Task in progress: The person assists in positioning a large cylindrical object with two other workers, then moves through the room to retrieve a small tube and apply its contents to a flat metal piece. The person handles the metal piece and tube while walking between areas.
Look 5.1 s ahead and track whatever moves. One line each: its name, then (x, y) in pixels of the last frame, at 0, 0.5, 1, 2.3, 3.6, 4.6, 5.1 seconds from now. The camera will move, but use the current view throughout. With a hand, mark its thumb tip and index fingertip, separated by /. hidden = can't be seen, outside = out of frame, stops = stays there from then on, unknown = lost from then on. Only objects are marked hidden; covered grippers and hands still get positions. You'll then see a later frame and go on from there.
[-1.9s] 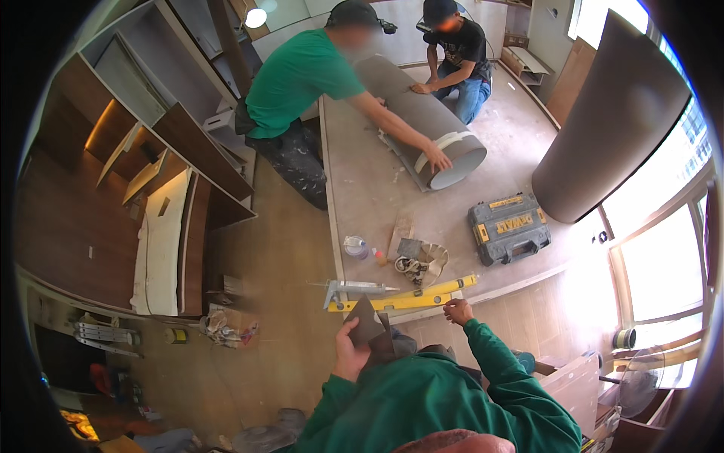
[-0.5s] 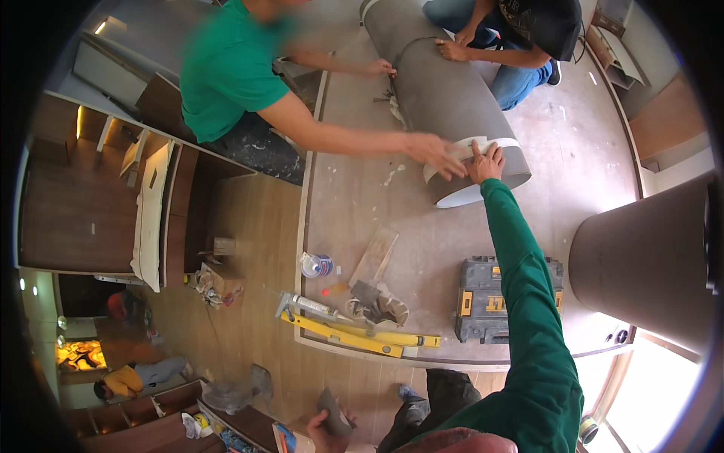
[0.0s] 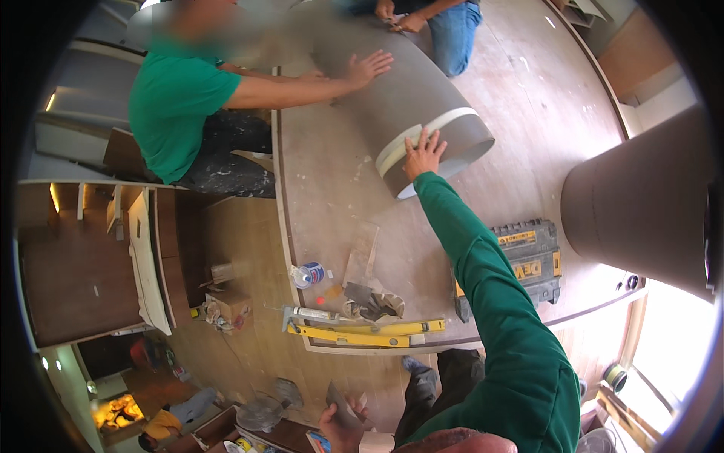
flat metal scraper blade: (340, 405) (349, 380) (362, 374) (365, 387) (349, 396) stops
left hand: (329, 405)/(346, 406) (339, 379)/(354, 385) (353, 371)/(365, 378) (355, 386)/(373, 384) (340, 398)/(357, 395) stops
right hand: (407, 165)/(408, 138) (431, 159)/(461, 152) (433, 169)/(424, 158) (430, 169)/(435, 145) (431, 169)/(432, 144) (429, 172)/(430, 144) (424, 173)/(429, 144)

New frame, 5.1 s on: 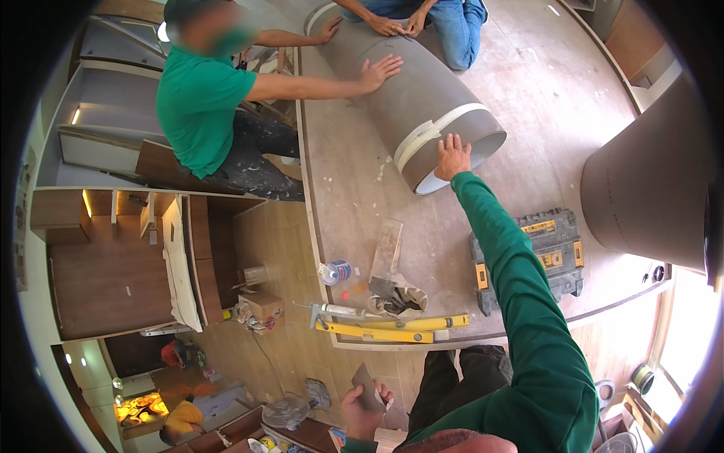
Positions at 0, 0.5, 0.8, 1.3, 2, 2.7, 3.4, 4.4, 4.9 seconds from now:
flat metal scraper blade: (366, 387) (367, 387) (366, 389) (367, 390) (367, 389) (371, 400) (354, 417) outside outside
flat metal scraper blade: hidden hidden hidden hidden hidden (396, 414) (379, 431) outside outside
left hand: (355, 388)/(373, 387) (356, 387)/(374, 386) (356, 390)/(373, 387) (357, 392)/(373, 387) (358, 390)/(376, 389) (362, 399)/(378, 397) (345, 419)/(360, 415) outside/(332, 449) outside/(333, 450)
right hand: (439, 168)/(442, 140) (440, 168)/(443, 140) (441, 167)/(443, 139) (441, 168)/(443, 139) (442, 167)/(443, 139) (446, 174)/(442, 146) (466, 337)/(467, 329) (488, 360)/(493, 358) (488, 359)/(492, 355)

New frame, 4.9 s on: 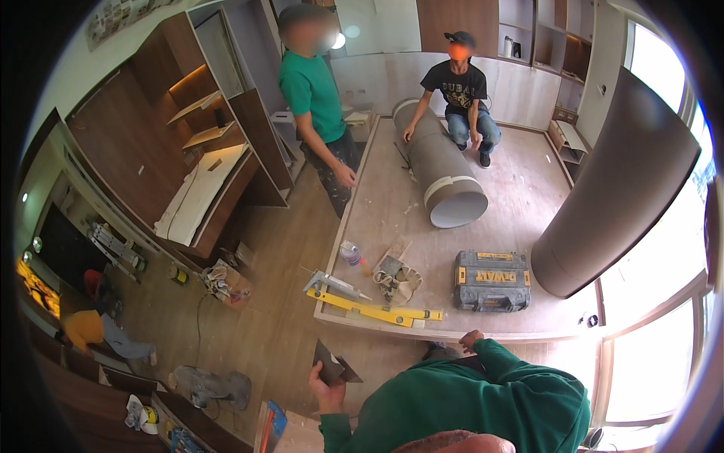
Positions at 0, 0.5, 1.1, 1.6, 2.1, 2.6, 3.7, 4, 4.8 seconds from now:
flat metal scraper blade: (327, 361) (340, 354) (349, 348) (362, 345) (368, 350) (370, 351) (357, 355) (353, 348) (360, 346)
flat metal scraper blade: (348, 373) (362, 363) (371, 359) (383, 355) (388, 360) (389, 363) (377, 365) (373, 361) (379, 357)
left hand: (320, 361)/(324, 354) (329, 357)/(334, 349) (341, 349)/(344, 341) (353, 344)/(356, 336) (357, 350)/(362, 342) (362, 350)/(365, 343) (349, 354)/(352, 347) (345, 348)/(349, 340) (350, 347)/(353, 339)
right hand: (462, 342)/(464, 344) (467, 332)/(469, 338) (467, 333)/(469, 340) (475, 338)/(475, 340) (474, 338)/(476, 343) (481, 361)/(479, 355) (472, 349)/(472, 351) (470, 349)/(470, 347) (476, 311)/(477, 305)

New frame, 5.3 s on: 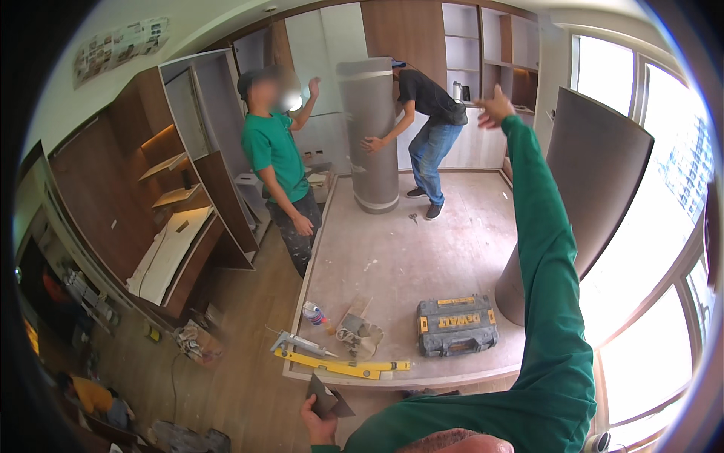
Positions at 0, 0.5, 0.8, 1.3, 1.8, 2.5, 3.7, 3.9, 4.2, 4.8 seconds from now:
flat metal scraper blade: (321, 396) (319, 402) (319, 404) (340, 391) (329, 404) (323, 410) (328, 399) (332, 399) (327, 407) (327, 403)
flat metal scraper blade: (340, 407) (341, 409) (339, 411) (358, 402) (349, 415) (344, 419) (344, 413) stops
left hand: (312, 397)/(316, 389) (311, 403)/(314, 396) (309, 405)/(311, 399) (332, 391)/(334, 385) (321, 406)/(323, 399) (317, 411)/(318, 406) (318, 398)/(324, 392) (322, 398)/(329, 393) (317, 403)/(323, 397) (317, 403)/(321, 398)
right hand: (473, 103)/(493, 90) (442, 253)/(437, 243) (444, 372)/(446, 375) (456, 380)/(454, 383) (450, 390)/(448, 390) (443, 384)/(443, 387) (446, 409)/(446, 404) (449, 407)/(448, 403) (443, 404)/(443, 398) (442, 389)/(443, 391)

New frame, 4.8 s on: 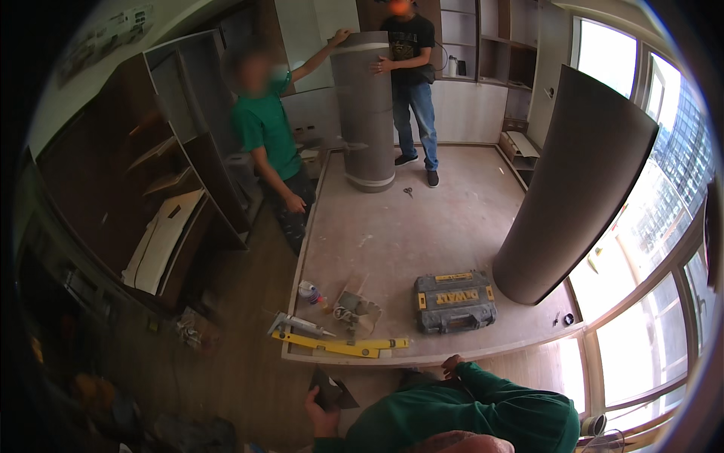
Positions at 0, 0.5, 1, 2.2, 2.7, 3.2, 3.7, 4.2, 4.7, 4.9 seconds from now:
flat metal scraper blade: (325, 388) (328, 387) (324, 388) (329, 391) (261, 417) (163, 384) (299, 419) stops
flat metal scraper blade: (345, 398) (349, 396) (345, 396) (352, 399) (282, 416) (186, 390) (320, 419) (317, 424) stops
left hand: (315, 389)/(318, 383) (321, 387)/(324, 379) (319, 386)/(321, 379) (320, 393)/(323, 386) (255, 421)/(254, 414) (154, 391)/(151, 384) (292, 423)/(293, 419) stops
right hand: (439, 369)/(439, 370) (442, 364)/(442, 368) (446, 374)/(443, 371) (446, 365)/(449, 363) (411, 346)/(410, 347) (429, 355)/(428, 357) (430, 367)/(431, 370) (418, 367)/(419, 370) stops

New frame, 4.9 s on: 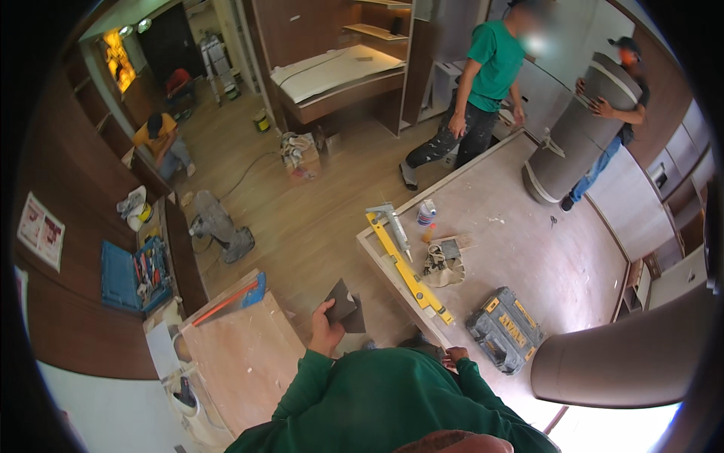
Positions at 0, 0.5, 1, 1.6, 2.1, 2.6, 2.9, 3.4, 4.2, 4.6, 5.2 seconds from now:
flat metal scraper blade: (339, 302) (324, 308) (325, 323) (350, 316) (352, 308) (350, 294) (344, 293) (326, 291) (303, 289) (327, 239) (412, 205)
flat metal scraper blade: (354, 320) (345, 325) (349, 331) (374, 322) (373, 319) (368, 308) (360, 307) (343, 306) (319, 305) (341, 257) (455, 237)
left hand: (332, 300)/(337, 296) (316, 309)/(321, 303) (319, 325)/(321, 320) (344, 319)/(345, 312) (346, 310)/(346, 305) (343, 293)/(345, 288) (336, 290)/(339, 287) (320, 288)/(324, 284) (298, 286)/(304, 282) (319, 235)/(325, 232) (403, 196)/(408, 196)
right hand: (446, 349)/(444, 350) (445, 332)/(443, 334) (441, 303)/(440, 305) (443, 297)/(440, 302) (442, 303)/(439, 307) (439, 319)/(439, 322) (438, 320)/(436, 325) (428, 321)/(427, 326) (420, 325)/(418, 329) (380, 279)/(378, 262) (464, 253)/(464, 246)

